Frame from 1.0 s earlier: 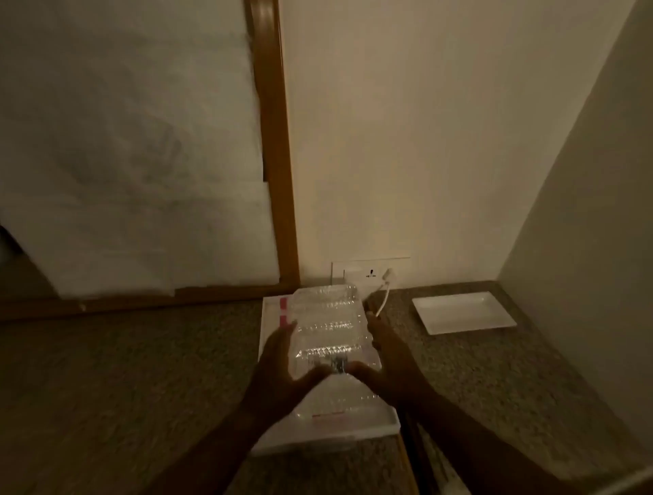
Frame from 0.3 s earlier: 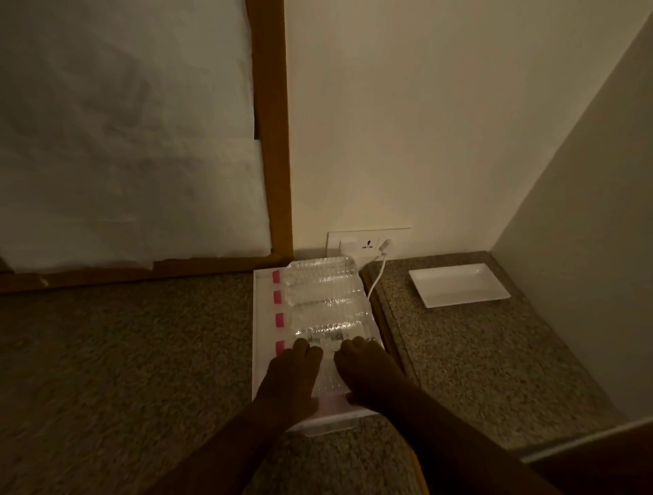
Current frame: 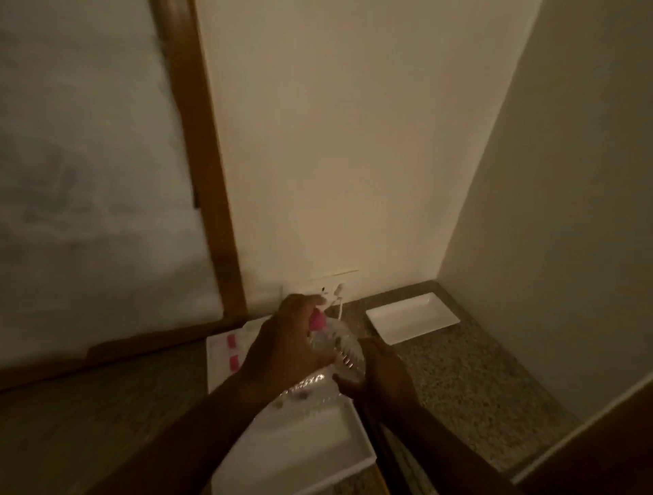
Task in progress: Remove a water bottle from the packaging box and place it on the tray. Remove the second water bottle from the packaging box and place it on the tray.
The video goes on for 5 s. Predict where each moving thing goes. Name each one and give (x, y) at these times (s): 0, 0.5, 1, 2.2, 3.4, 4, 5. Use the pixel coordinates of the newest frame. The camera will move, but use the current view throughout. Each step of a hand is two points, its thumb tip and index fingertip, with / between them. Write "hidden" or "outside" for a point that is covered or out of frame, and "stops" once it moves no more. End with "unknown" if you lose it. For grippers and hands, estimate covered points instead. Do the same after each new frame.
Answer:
clear water bottle with pink cap: (336, 347) (441, 262) (441, 280) (440, 288) stops
clear water bottle with pink cap: (301, 392) (301, 392) (301, 392) (301, 392) (301, 392) (299, 366) (426, 290)
left hand: (340, 358)/(327, 302) (449, 270)/(437, 250) (451, 284)/(442, 268) (442, 291)/(412, 273) (285, 435)/(262, 385) (305, 383)/(289, 330) (447, 284)/(429, 271)
right hand: (328, 377)/(342, 348) (418, 284)/(430, 275) (430, 293)/(437, 286) (430, 312)/(452, 302) (306, 419)/(297, 372) (315, 384)/(310, 348) (420, 302)/(424, 299)

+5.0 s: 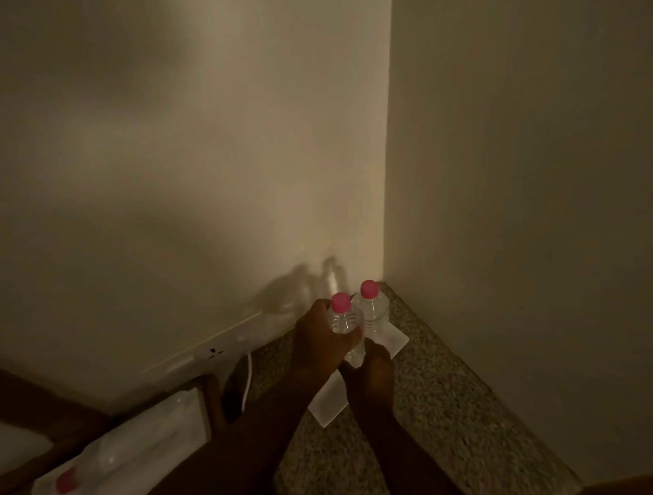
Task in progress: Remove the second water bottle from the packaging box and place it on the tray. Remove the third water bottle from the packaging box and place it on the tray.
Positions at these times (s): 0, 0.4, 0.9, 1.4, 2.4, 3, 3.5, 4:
clear water bottle with pink cap: outside outside outside outside outside (146, 409) (296, 339) (312, 354)
left hand: (365, 327)/(341, 307) (365, 331)/(341, 308) (365, 338)/(341, 307) (250, 439)/(219, 376) outside (161, 417)/(116, 370) (312, 345)/(285, 307) (329, 352)/(305, 327)
right hand: (337, 354)/(345, 345) (339, 358)/(356, 342) (335, 360)/(359, 341) (260, 421)/(285, 385) outside (153, 451)/(176, 407) (288, 366)/(299, 352) (307, 377)/(326, 366)

